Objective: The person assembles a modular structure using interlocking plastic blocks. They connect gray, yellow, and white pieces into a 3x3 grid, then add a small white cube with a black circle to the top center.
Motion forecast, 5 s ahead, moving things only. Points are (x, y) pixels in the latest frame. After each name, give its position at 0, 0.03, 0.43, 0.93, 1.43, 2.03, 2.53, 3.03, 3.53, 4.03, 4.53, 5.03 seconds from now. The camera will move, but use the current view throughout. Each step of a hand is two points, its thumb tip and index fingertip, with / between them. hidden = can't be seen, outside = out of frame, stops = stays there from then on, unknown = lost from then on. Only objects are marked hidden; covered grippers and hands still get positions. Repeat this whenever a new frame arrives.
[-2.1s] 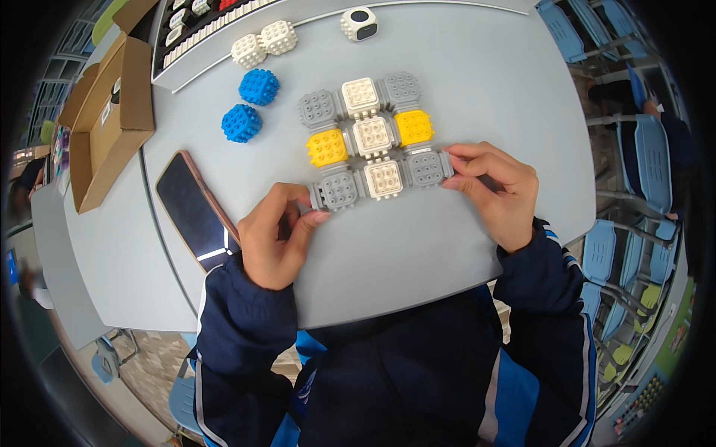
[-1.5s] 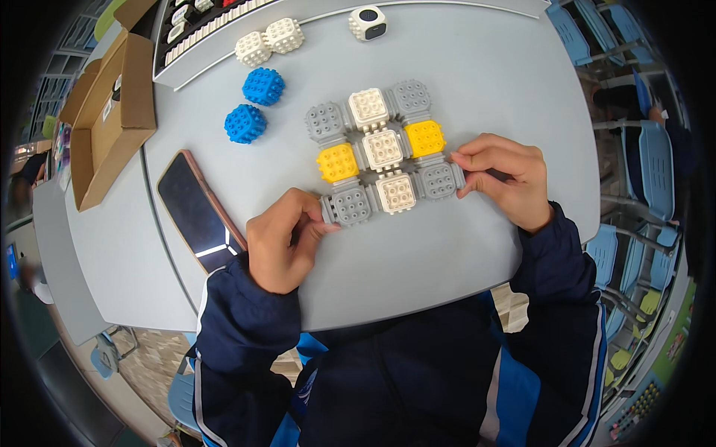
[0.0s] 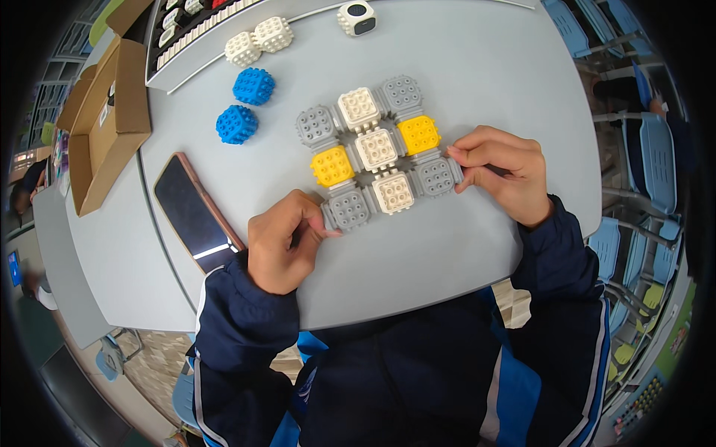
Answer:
gray, yellow and white block grid: (376, 150) (376, 149) (380, 166) (379, 163) (380, 167) (386, 225) (385, 240) (360, 149) stops
small gray connector plate: hidden hidden hidden hidden hidden hidden hidden hidden hidden hidden (397, 276) (429, 208)
small gray connector plate: hidden hidden hidden hidden hidden hidden hidden hidden hidden hidden (386, 276) (363, 240)
left hand: (319, 227)/(316, 230) (317, 227)/(316, 231) (313, 253)/(316, 251) (314, 252)/(319, 249) (333, 310)/(287, 257) (371, 371)/(379, 349) (369, 359)/(377, 362) (360, 291)/(345, 269) (335, 259)/(333, 257) (333, 250)/(331, 255) (384, 280)/(369, 268) (352, 248)/(353, 233)
right hand: (467, 167)/(451, 158) (467, 166)/(452, 159) (455, 170)/(465, 174) (456, 171)/(459, 172) (478, 227)/(438, 148) (460, 340)/(424, 299) (446, 360)/(424, 314) (425, 159)/(439, 135) outside outside (401, 284)/(391, 270) (440, 214)/(436, 205)

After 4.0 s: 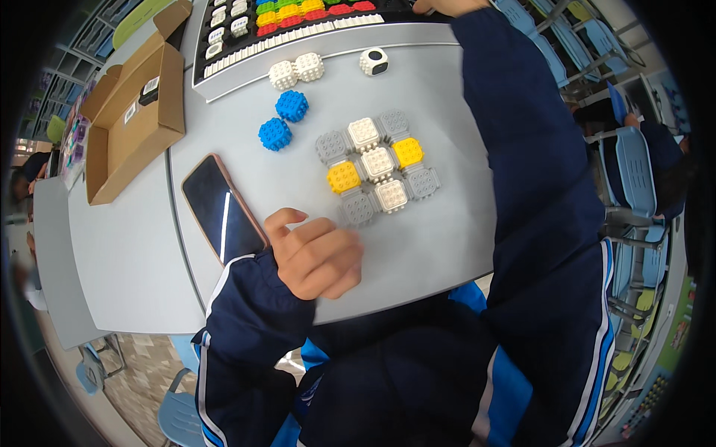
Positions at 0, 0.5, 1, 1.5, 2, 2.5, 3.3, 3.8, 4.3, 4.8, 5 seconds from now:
gray, yellow and white block grid: (377, 162) (377, 162) (377, 162) (377, 162) (365, 165) (374, 151) (372, 147) stops
small gray connector plate: hidden (400, 269) (421, 216) (422, 210) (415, 207) (414, 207) (407, 200) (418, 190) stops
small gray connector plate: hidden (391, 272) (368, 245) (369, 236) (367, 230) (354, 218) (345, 212) (355, 219) (356, 225) (352, 210) (351, 208)
left hand: (344, 253)/(346, 251) (388, 279)/(377, 261) (358, 255)/(361, 237) (352, 247)/(362, 231) (350, 244)/(360, 225) (344, 233)/(347, 213) (338, 222)/(340, 206) (346, 234)/(348, 215) (349, 236)/(353, 217) (344, 223)/(345, 206) (343, 220)/(342, 206)
right hand: (408, 11)/outside (403, 279)/(396, 261) (430, 222)/(427, 212) (428, 215)/(434, 203) (422, 212)/(408, 181) (420, 211)/(409, 175) (413, 206)/(409, 173) (405, 204)/(394, 154) (406, 206)/(394, 168) (404, 209)/(390, 163) (405, 211)/(389, 161)

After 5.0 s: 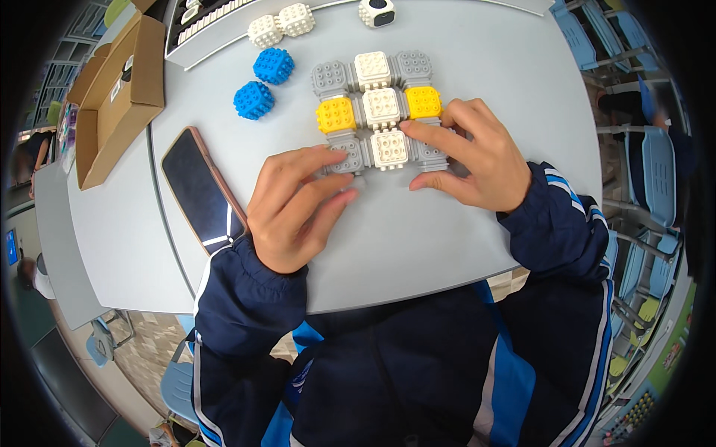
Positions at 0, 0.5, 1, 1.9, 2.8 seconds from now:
gray, yellow and white block grid: (380, 106) (380, 106) (380, 104) (381, 123) (389, 110)
small gray connector plate: (434, 167) (433, 168) (436, 173) (442, 180) (438, 172)
small gray connector plate: (354, 182) (352, 182) (347, 175) (358, 201) (359, 180)
left hand: (344, 195)/(343, 179) (335, 187)/(340, 180) (328, 189)/(346, 182) (347, 209)/(358, 156) (365, 188)/(379, 132)

